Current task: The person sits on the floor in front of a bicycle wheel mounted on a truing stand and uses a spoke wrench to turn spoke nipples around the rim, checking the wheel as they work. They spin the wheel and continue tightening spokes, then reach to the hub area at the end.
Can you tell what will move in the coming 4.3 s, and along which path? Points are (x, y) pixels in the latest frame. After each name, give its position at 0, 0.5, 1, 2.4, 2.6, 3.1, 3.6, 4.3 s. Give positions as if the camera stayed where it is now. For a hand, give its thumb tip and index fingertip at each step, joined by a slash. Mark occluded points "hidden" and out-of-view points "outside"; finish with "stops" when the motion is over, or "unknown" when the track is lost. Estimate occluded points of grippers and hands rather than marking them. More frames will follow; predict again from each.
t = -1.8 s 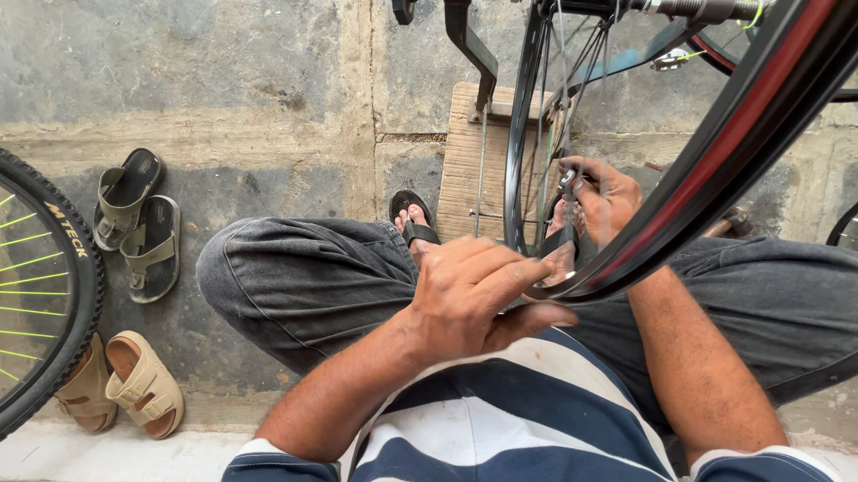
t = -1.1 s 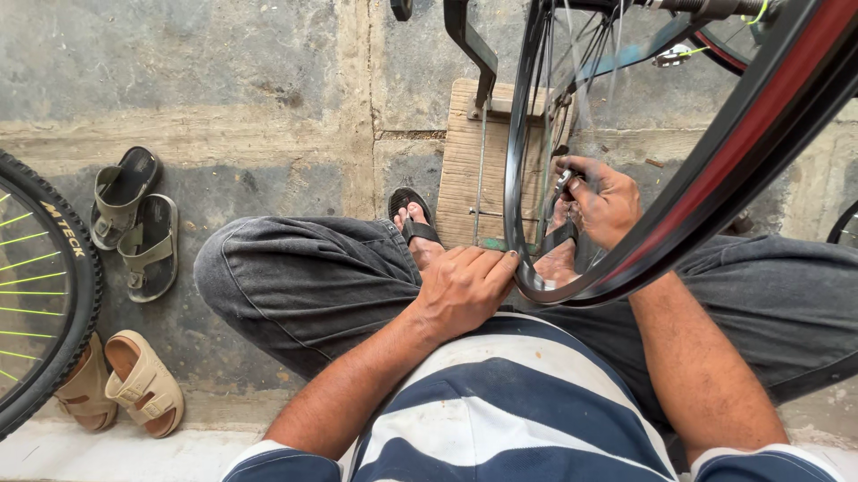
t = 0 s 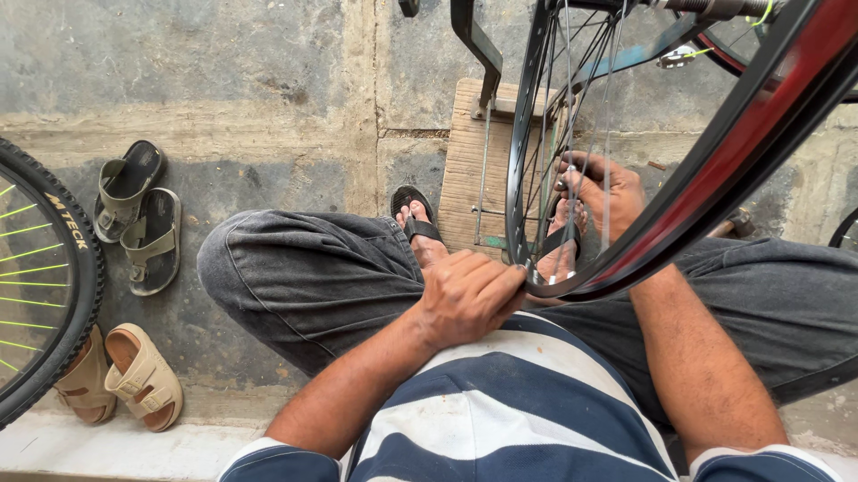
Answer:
black spoked bicycle wheel with red rim tape: (650, 141) (655, 134) (654, 99) (659, 104) (654, 105) (665, 108) (652, 125) (649, 130)
small round metal spoke wrench: (567, 177) (555, 189) (550, 205) (549, 213) (540, 216) (547, 223) (527, 221) (524, 206)
left hand: (521, 289)/(518, 269) (521, 291)/(511, 262) (547, 185)/(552, 174) (565, 215)/(548, 195) (558, 236)/(553, 213) (555, 240)/(536, 215) (514, 214)/(515, 202) (525, 298)/(525, 271)
right hand: (572, 176)/(566, 158) (555, 197)/(556, 169) (555, 208)/(552, 178) (534, 271)/(551, 253) (540, 276)/(551, 264) (567, 266)/(569, 254) (531, 228)/(544, 217) (526, 207)/(516, 194)

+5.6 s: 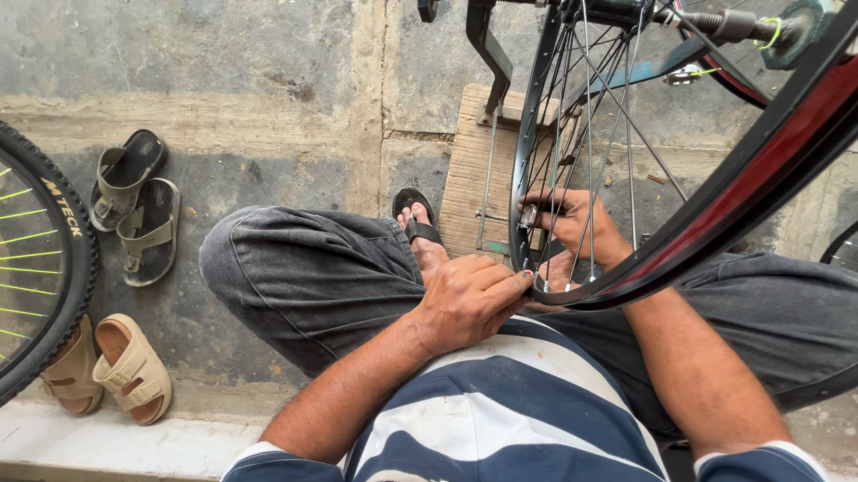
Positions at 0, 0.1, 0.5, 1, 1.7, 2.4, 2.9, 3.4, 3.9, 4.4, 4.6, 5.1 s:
black spoked bicycle wheel with red rim tape: (657, 145) (655, 145) (655, 147) (654, 149) (630, 23) outside (641, 142) (639, 147) (646, 150) (649, 151) (652, 147) (655, 119)
small round metal spoke wrench: (528, 216) (526, 214) (523, 210) (521, 216) (524, 204) (558, 201) (584, 199) (587, 201) (586, 197) (579, 200) (569, 202) (546, 204)
left hand: (524, 303)/(528, 278) (525, 303)/(528, 277) (526, 303)/(530, 278) (524, 302)/(530, 275) (508, 269)/(516, 257) (580, 281)/(568, 254) (510, 288)/(515, 260) (511, 287)/(518, 261) (522, 302)/(521, 275) (521, 296)/(523, 274) (528, 303)/(524, 272) (544, 179)/(538, 157)
right hand: (531, 215)/(520, 201) (530, 213)/(520, 202) (518, 217)/(519, 208) (519, 223)/(524, 206) (515, 211)/(525, 186) (586, 196)/(581, 187) (586, 198)/(581, 179) (591, 200)/(586, 179) (594, 205)/(587, 176) (580, 197)/(583, 185) (570, 204)/(569, 187) (546, 208)/(547, 182)

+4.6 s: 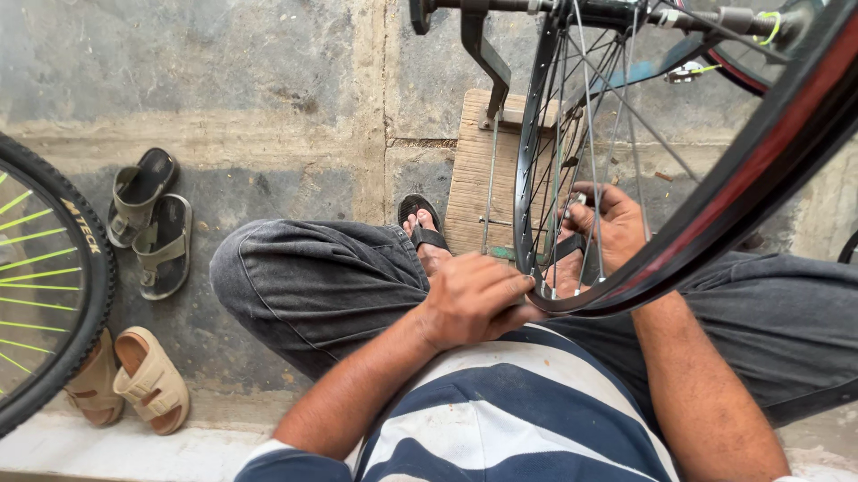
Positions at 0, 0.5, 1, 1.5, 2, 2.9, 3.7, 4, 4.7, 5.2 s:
black spoked bicycle wheel with red rim tape: (653, 147) (657, 118) (667, 119) (677, 111) (666, 88) (673, 106) (676, 115) (676, 117) (669, 127) (663, 146)
small round metal spoke wrench: (574, 204) (551, 207) (552, 221) (551, 220) (548, 253) (583, 218) (553, 229) (554, 227) (557, 232) (531, 218)
left hand: (533, 308)/(528, 277) (547, 182)/(540, 160) (553, 194)/(555, 178) (565, 231)/(552, 206) (539, 263)/(573, 249) (549, 192)/(548, 170) (552, 215)/(562, 203) (549, 213)/(556, 197) (555, 241)/(549, 214) (527, 201)/(525, 176)
right hand: (575, 206)/(574, 188) (551, 210)/(551, 184) (555, 229)/(555, 203) (562, 263)/(564, 244) (575, 303)/(576, 287) (591, 227)/(593, 206) (566, 228)/(564, 215) (558, 222)/(559, 211) (576, 231)/(572, 214) (538, 214)/(537, 204)

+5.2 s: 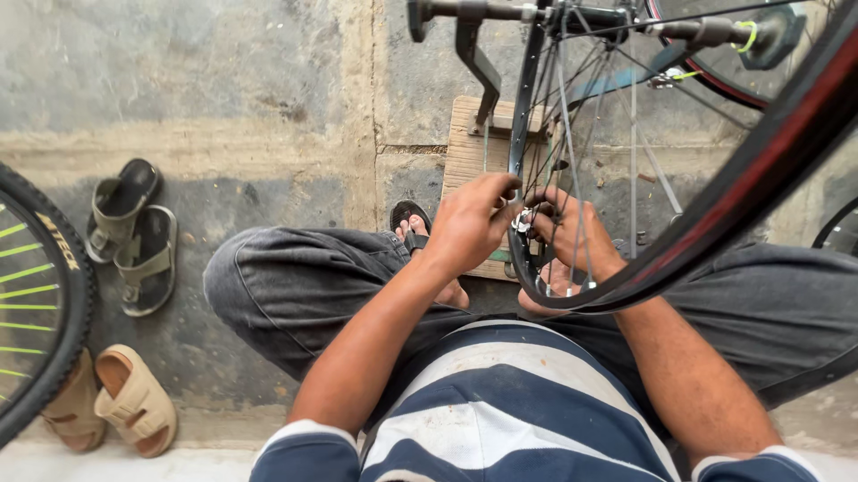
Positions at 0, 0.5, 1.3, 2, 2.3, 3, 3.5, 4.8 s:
small round metal spoke wrench: (523, 221) (559, 201) (560, 214) hidden hidden hidden hidden (545, 229)
left hand: (522, 204)/(518, 180) (557, 330)/(572, 285) (516, 289)/(518, 267) (560, 327)/(539, 286) (540, 307)/(532, 285) (521, 291)/(520, 266) (520, 298)/(519, 271) (555, 201)/(540, 155)
right hand: (530, 216)/(528, 207) (568, 197)/(572, 184) (560, 225)/(557, 219) (544, 237)/(545, 232) (548, 229)/(547, 226) (541, 229)/(546, 231) (547, 228)/(553, 239) (550, 227)/(545, 215)

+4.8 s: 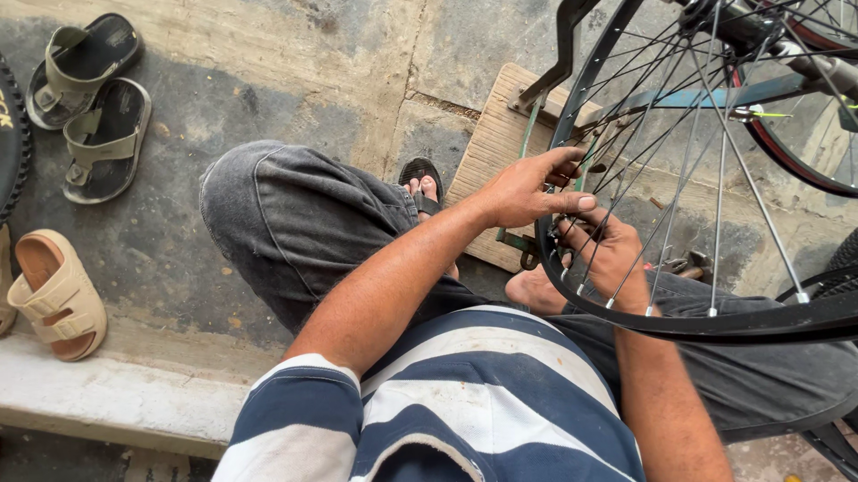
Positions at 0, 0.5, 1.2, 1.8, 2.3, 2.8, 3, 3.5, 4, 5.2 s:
black spoked bicycle wheel with red rim tape: (697, 161) (704, 152) (704, 157) (702, 158) (706, 158) (706, 157) (703, 168) (713, 180) (711, 183) (757, 185)
small round metal spoke wrench: (560, 228) (568, 219) (563, 226) (566, 222) (564, 222) (564, 227) (543, 219) (554, 209) (545, 211) (563, 200)
left hand: (588, 204)/(579, 152) (590, 201)/(583, 148) (595, 212)/(581, 155) (577, 192)/(580, 179) (566, 239)/(579, 214) (573, 222)/(561, 187) (564, 195)/(552, 174) (546, 317)/(540, 275) (543, 309)/(548, 285) (608, 351)/(604, 296)
right hand: (567, 227)/(564, 214) (550, 210)/(565, 199) (546, 241)/(556, 225) (569, 228)/(568, 206) (573, 240)/(588, 217) (566, 243)/(560, 205) (545, 223)/(539, 202) (564, 211)/(565, 192) (547, 212)/(544, 189) (562, 212)/(569, 198)

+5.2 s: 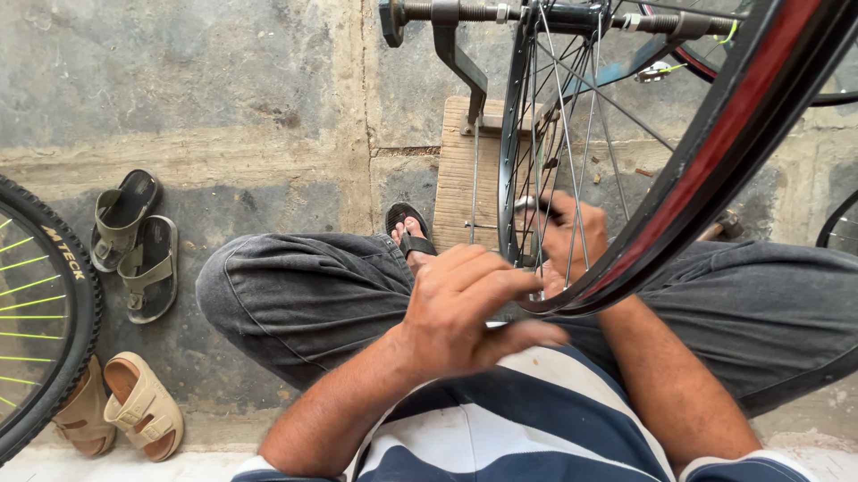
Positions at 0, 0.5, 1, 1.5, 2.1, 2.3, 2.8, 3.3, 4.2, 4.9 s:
black spoked bicycle wheel with red rim tape: (630, 147) (629, 150) (627, 154) (628, 153) (631, 143) (622, 116) (636, 112) (637, 109) (628, 107) (648, 70)
small round metal spoke wrench: (526, 204) (568, 192) (565, 194) (557, 197) (542, 211) (533, 209) (538, 213) (534, 214) (546, 253) (532, 222)
left hand: (556, 338)/(532, 288) (502, 289)/(505, 264) (506, 287)/(508, 266) (514, 303)/(512, 284) (513, 251)/(509, 232) (523, 167)/(516, 146) (537, 191)/(537, 178) (543, 223)/(543, 199) (548, 273)/(568, 260) (543, 237)/(532, 206)
right hand: (528, 214)/(531, 199) (577, 193)/(568, 178) (577, 195)/(566, 178) (569, 195)/(561, 180) (551, 206)/(543, 190) (538, 205)/(534, 190) (538, 208)/(539, 197) (538, 223)/(538, 206) (560, 301)/(565, 291) (563, 301)/(560, 281)

